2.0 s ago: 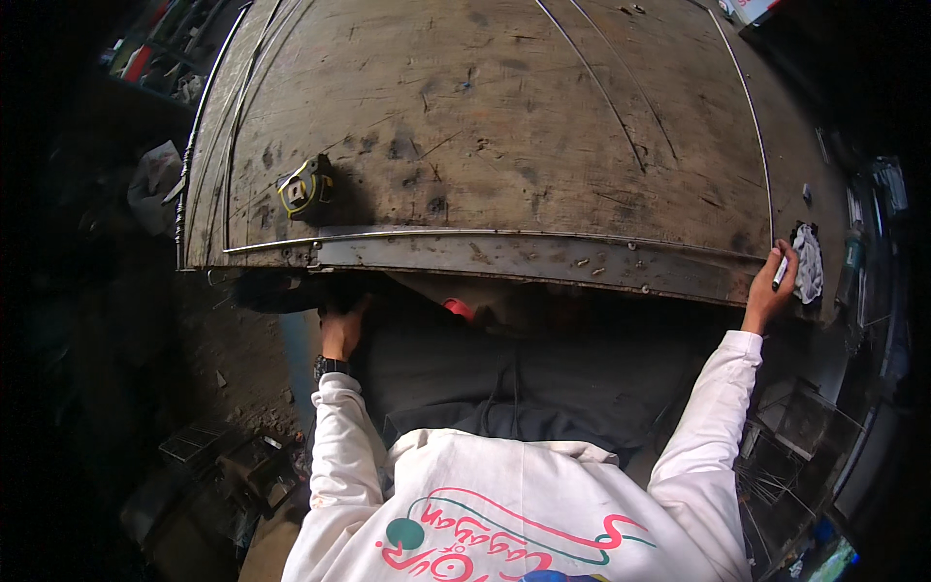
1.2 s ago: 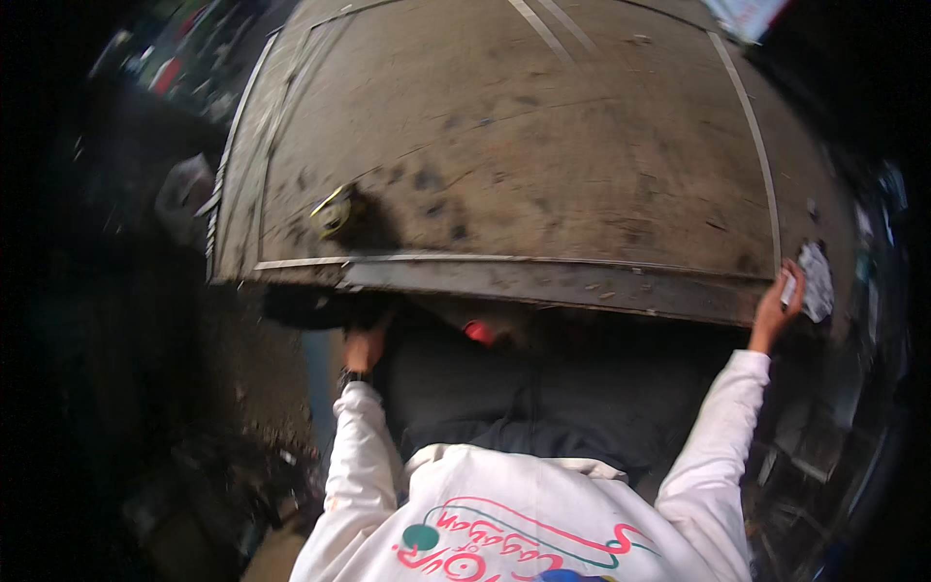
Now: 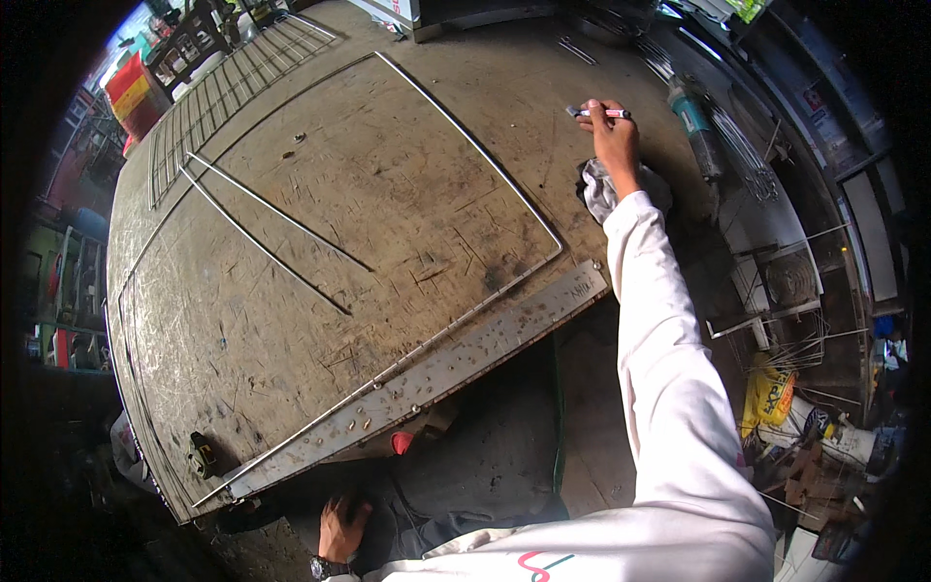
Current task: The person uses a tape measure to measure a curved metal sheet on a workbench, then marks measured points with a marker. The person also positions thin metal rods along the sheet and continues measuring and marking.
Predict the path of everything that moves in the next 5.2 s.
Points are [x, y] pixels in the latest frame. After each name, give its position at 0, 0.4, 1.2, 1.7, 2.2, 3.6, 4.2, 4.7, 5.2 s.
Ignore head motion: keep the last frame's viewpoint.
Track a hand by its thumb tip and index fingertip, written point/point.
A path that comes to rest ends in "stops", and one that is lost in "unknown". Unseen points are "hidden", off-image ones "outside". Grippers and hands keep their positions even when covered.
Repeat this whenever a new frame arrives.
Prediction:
marker pen with red label: [602, 113] [571, 82] [538, 113] stops
thin straight metal rod: [259, 243] [259, 243] [259, 243] [235, 307] [251, 349] [245, 323] [236, 315] [241, 318] [243, 320]
thin straight metal rod: [278, 212] [278, 212] [252, 210] [234, 329] [242, 369] [232, 337] [226, 326] [232, 330] [231, 334]
left hand: [370, 509]/[355, 488] [375, 512]/[359, 493] [303, 406]/[305, 405] [272, 409]/[266, 388] [337, 466]/[304, 446] [347, 464]/[317, 444] [339, 455]/[311, 437] [332, 447]/[307, 433] [340, 452]/[308, 432]
right hand: [589, 98]/[583, 107] [567, 60]/[568, 81] [327, 242]/[346, 231] [289, 373]/[314, 365] [350, 441]/[348, 424] [351, 446]/[342, 428] [346, 439]/[340, 420] [339, 431]/[341, 420] [337, 432]/[339, 419]

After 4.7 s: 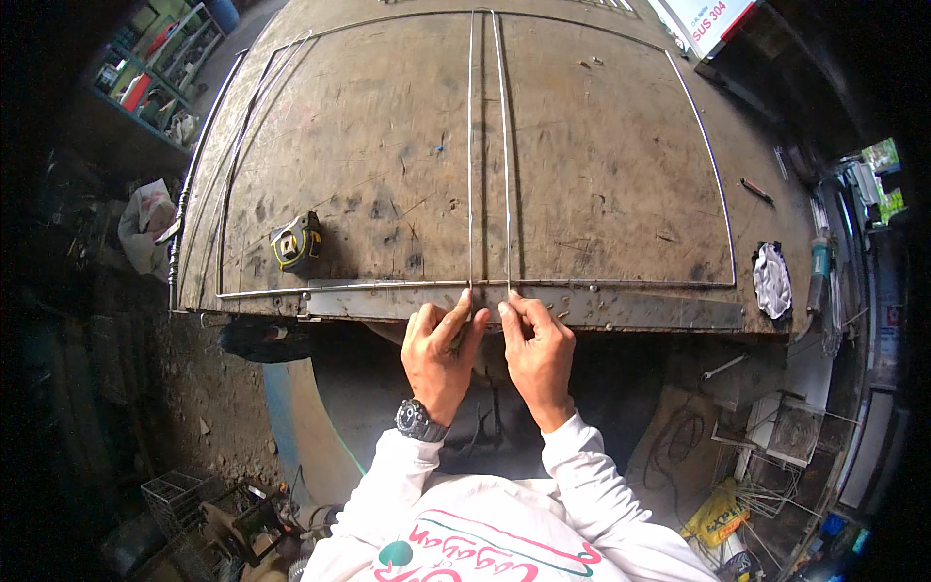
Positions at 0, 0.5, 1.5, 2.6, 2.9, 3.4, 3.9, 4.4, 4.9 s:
thin straight metal rod: [470, 145] [470, 148] [468, 150] [528, 158] [528, 162] [521, 164] [521, 156] [485, 153] [466, 153]
thin straight metal rod: [505, 145] [504, 147] [504, 149] [567, 162] [568, 166] [559, 167] [560, 159] [525, 155] [503, 151]
left hand: [482, 319]/[470, 290] [482, 329]/[473, 290] [480, 328]/[469, 300] [540, 326]/[536, 300] [541, 325]/[535, 300] [542, 325]/[536, 301] [540, 324]/[534, 300] [487, 327]/[481, 300] [480, 320]/[470, 297]
right hand: [505, 308]/[510, 299] [504, 308]/[512, 297] [505, 318]/[511, 301] [560, 316]/[565, 300] [564, 315]/[567, 300] [563, 315]/[566, 297] [562, 316]/[565, 301] [515, 321]/[519, 306] [509, 313]/[512, 303]

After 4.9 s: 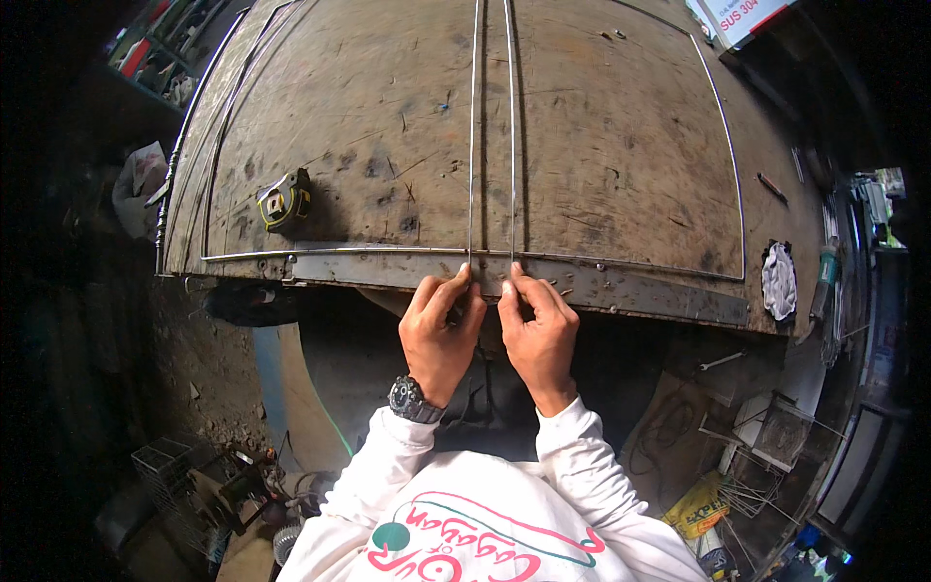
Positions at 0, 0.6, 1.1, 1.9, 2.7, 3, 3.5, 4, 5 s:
thin straight metal rod: [471, 113] [469, 117] [470, 114] [470, 116] [473, 99] [477, 92] [472, 115] [472, 110] [473, 120]
thin straight metal rod: [512, 113] [512, 116] [512, 114] [510, 117] [510, 99] [516, 93] [513, 116] [512, 110] [515, 124]

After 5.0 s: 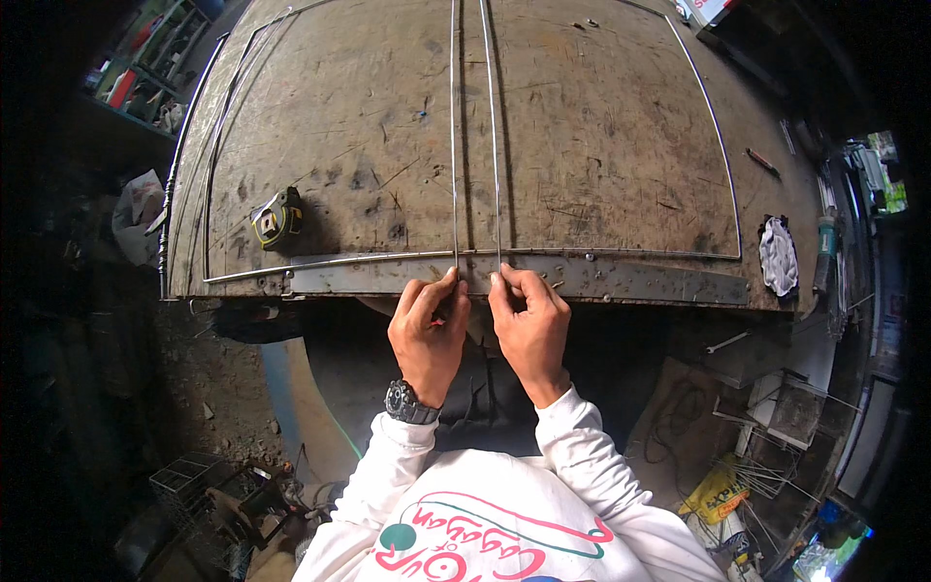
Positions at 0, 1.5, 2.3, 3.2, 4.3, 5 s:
thin straight metal rod: [452, 124] [520, 127] [523, 125] [518, 127] [589, 141] [578, 139]
thin straight metal rod: [493, 124] [557, 131] [560, 129] [555, 130] [624, 151] [614, 148]
left hand: [460, 291]/[452, 270] [525, 295]/[520, 272] [527, 294]/[522, 273] [528, 296]/[523, 272] [581, 285]/[578, 270] [580, 285]/[576, 269]
right hand: [495, 279]/[504, 274] [553, 279]/[563, 281] [554, 280]/[563, 277] [557, 279]/[564, 267] [609, 274]/[615, 264] [610, 273]/[616, 259]

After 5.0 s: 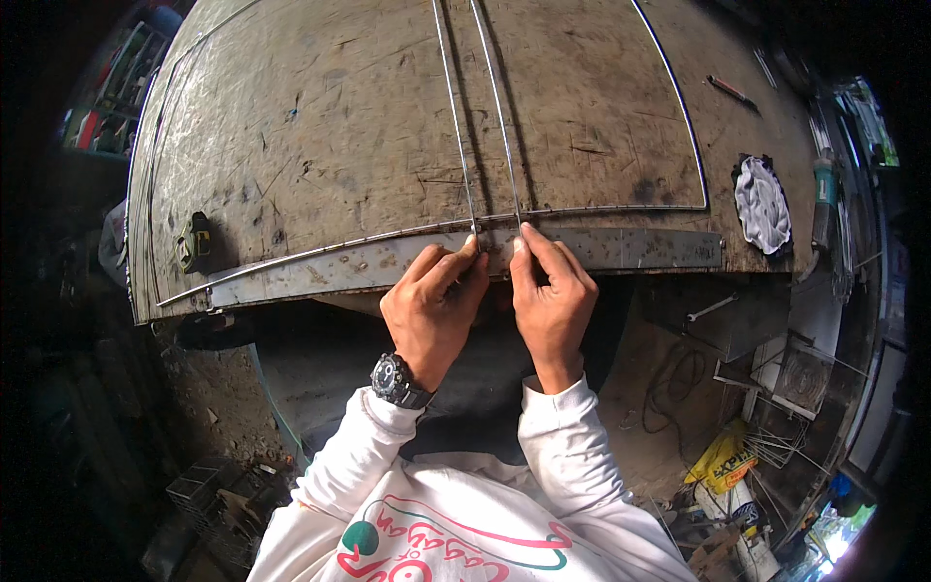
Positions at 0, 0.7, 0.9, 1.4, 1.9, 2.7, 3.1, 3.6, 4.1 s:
yellow and black tape measure: [193, 242] [193, 242] [193, 242] [193, 242] [193, 242] [209, 234] [370, 254] [447, 277] [352, 259]
thin straight metal rod: [451, 93] [449, 67] [444, 61] [445, 62] [440, 66] [442, 84] [597, 131] stops
thin straight metal rod: [496, 93] [492, 65] [484, 61] [484, 59] [496, 65] [499, 66] [643, 121] stops
left hand: [481, 262]/[474, 245] [476, 262]/[468, 253] [478, 263]/[469, 247] [474, 260]/[463, 239] [468, 269]/[456, 236] [210, 218]/[216, 195] [349, 222]/[369, 214] [478, 316]/[475, 229] [352, 268]/[370, 227]
right hand: [521, 243]/[526, 225] [521, 244]/[528, 227] [517, 246]/[524, 230] [514, 243]/[521, 229] [530, 252]/[541, 227] [479, 232]/[497, 210] [464, 259]/[475, 237] [471, 283]/[476, 254] [538, 205]/[534, 194]

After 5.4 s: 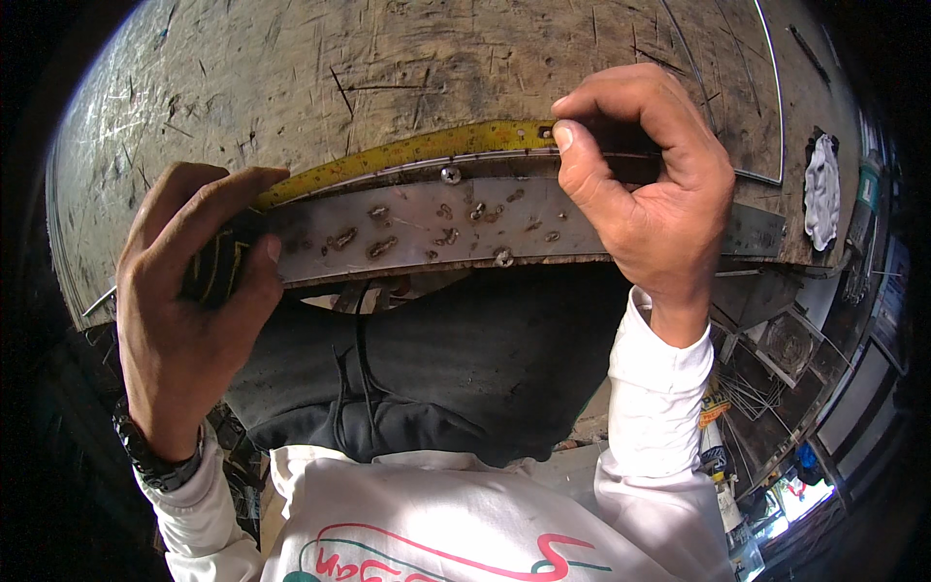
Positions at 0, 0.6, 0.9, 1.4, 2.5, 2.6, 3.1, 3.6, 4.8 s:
yellow and black tape measure: [221, 262] [224, 260] [218, 262] [204, 261] [219, 248] [219, 246] [221, 236] [200, 273] [366, 312]
left hand: [248, 252]/[263, 181] [249, 250]/[265, 181] [250, 252]/[265, 184] [249, 252]/[263, 186] [252, 246]/[253, 186] [253, 245]/[254, 184] [252, 244]/[255, 187] [262, 238]/[264, 186] [369, 271]/[391, 253]
right hand: [567, 131]/[571, 113] [578, 131]/[582, 115] [580, 130]/[582, 115] [588, 133]/[592, 117] [611, 134]/[621, 119] [614, 132]/[621, 119] [618, 132]/[623, 119] [611, 131]/[617, 121] [380, 320]/[402, 255]

